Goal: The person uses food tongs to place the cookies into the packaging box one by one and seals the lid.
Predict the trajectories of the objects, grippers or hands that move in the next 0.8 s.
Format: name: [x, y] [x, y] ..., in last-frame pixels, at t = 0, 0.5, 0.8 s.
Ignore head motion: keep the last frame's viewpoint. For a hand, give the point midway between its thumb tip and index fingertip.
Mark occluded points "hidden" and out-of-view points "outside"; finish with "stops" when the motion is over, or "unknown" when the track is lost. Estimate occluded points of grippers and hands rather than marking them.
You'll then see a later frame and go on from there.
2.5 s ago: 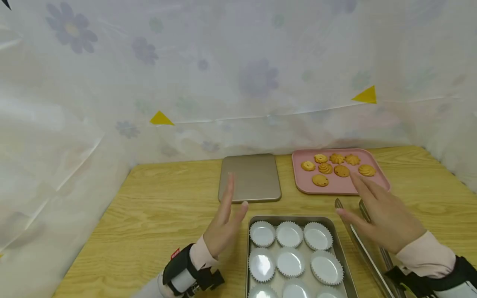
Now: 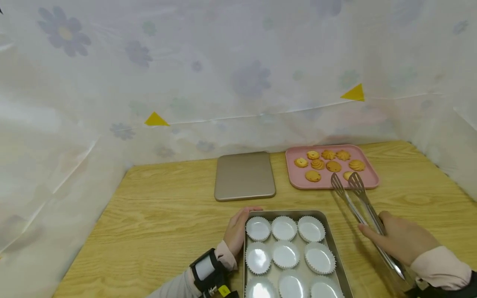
metal food tongs: [364, 215] [355, 179] [349, 171]
right hand: [372, 224] [368, 200] [360, 180]

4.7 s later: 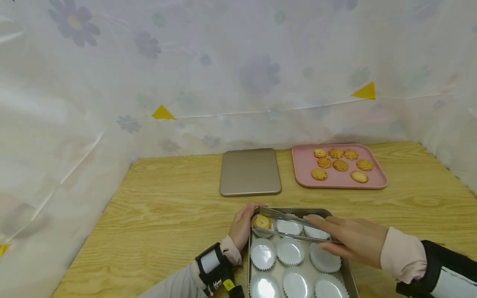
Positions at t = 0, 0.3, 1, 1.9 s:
metal food tongs: [300, 228] [300, 229] [299, 229] [349, 166]
right hand: [313, 234] [310, 233] [312, 234] [360, 172]

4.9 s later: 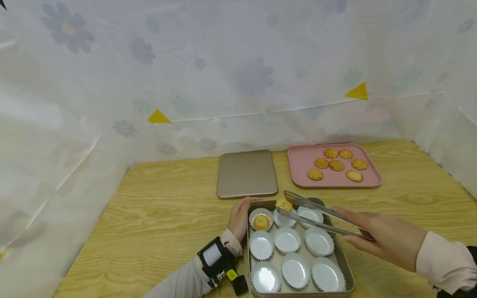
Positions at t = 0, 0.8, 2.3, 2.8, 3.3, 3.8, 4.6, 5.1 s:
metal food tongs: [326, 219] [321, 222] [329, 223] [348, 182] [344, 181] [340, 180] [344, 183] [357, 218]
round yellow ring cookie: [284, 205] [285, 213] [286, 222] stops
round chocolate chip cookie: [315, 175] [315, 175] [315, 175] [315, 175] [315, 175] [316, 174] [313, 174] [315, 199]
right hand: [339, 226] [336, 230] [344, 230] [361, 190] [355, 188] [349, 186] [357, 192] [373, 223]

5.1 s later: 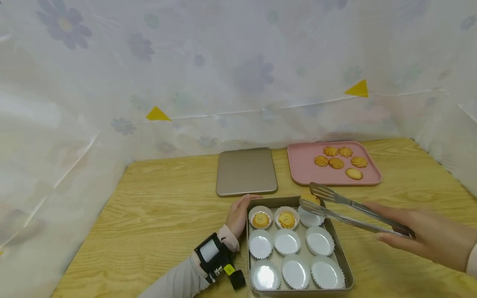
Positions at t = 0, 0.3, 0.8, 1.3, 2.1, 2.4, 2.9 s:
metal food tongs: [356, 215] [355, 221] [345, 219] [342, 220] [346, 220] [359, 198] [355, 164]
round chocolate chip cookie: [315, 197] [312, 210] [308, 212] [306, 214] [305, 219] stops
right hand: [373, 221] [373, 227] [360, 225] [357, 226] [361, 224] [372, 202] [367, 170]

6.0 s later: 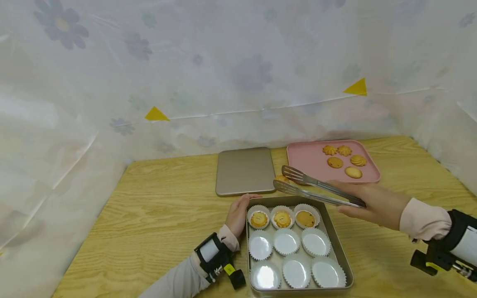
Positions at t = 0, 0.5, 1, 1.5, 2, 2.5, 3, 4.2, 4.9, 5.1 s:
metal food tongs: [320, 190] [309, 217] [300, 240] [300, 243] [298, 241] [298, 241] [298, 241] [319, 218] [331, 196] [336, 191]
golden swirl cookie: [283, 180] [265, 209] [259, 237] [259, 242] stops
right hand: [334, 196] [322, 221] [312, 244] [312, 248] [310, 246] [309, 246] [309, 246] [329, 222] [343, 201] [348, 196]

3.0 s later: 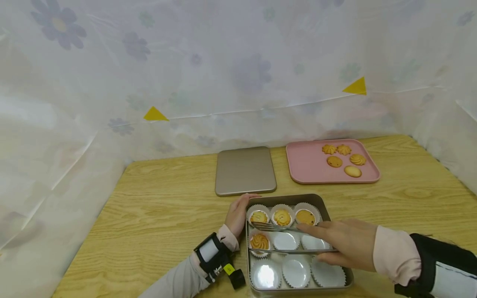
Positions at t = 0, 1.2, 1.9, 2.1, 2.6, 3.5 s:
metal food tongs: [298, 240] [319, 217] [331, 195] [335, 190] [346, 178] [363, 166]
right hand: [309, 245] [329, 221] [343, 200] [348, 195] [357, 185] [375, 173]

